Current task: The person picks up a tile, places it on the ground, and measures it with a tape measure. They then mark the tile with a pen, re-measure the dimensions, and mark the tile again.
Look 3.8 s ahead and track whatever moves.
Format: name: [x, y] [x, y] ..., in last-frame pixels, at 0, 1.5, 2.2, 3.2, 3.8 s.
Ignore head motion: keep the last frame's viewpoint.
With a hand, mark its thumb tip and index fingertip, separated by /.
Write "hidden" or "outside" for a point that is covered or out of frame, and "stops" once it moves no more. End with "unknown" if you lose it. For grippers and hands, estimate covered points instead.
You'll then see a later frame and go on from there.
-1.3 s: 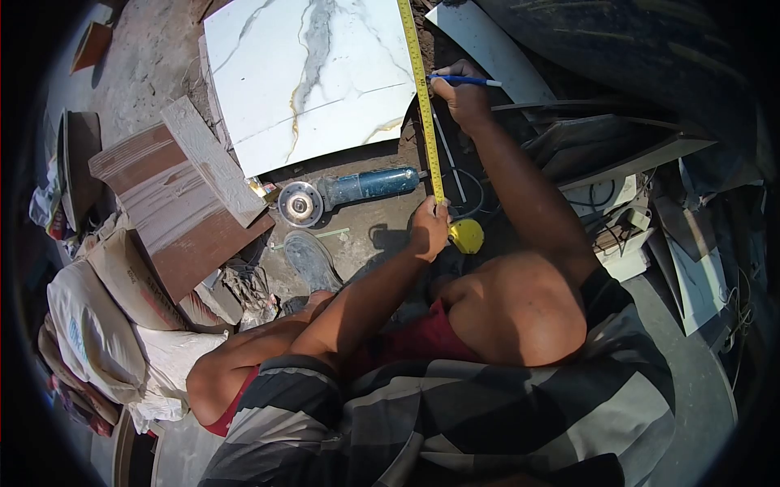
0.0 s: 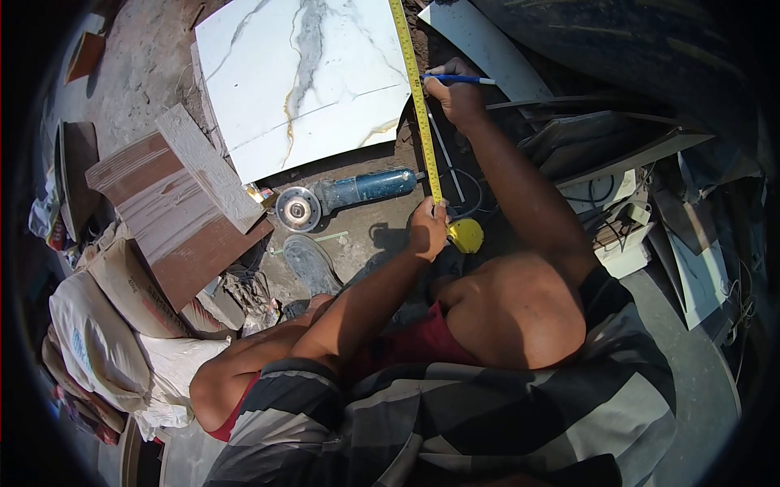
yellow tape measure: [428, 149] [404, 144] [249, 169] [282, 223] [203, 331]
blue pen with white end: [458, 79] [477, 68] [444, 133] [458, 150] [359, 224]
left hand: [443, 203]/[448, 205] [415, 200]/[425, 204] [230, 291]/[235, 296] [290, 328]/[298, 328] [258, 323]/[263, 320]
right hand: [425, 81]/[432, 76] [456, 62]/[446, 64] [432, 132]/[433, 153] [458, 174]/[473, 180] [364, 254]/[393, 239]

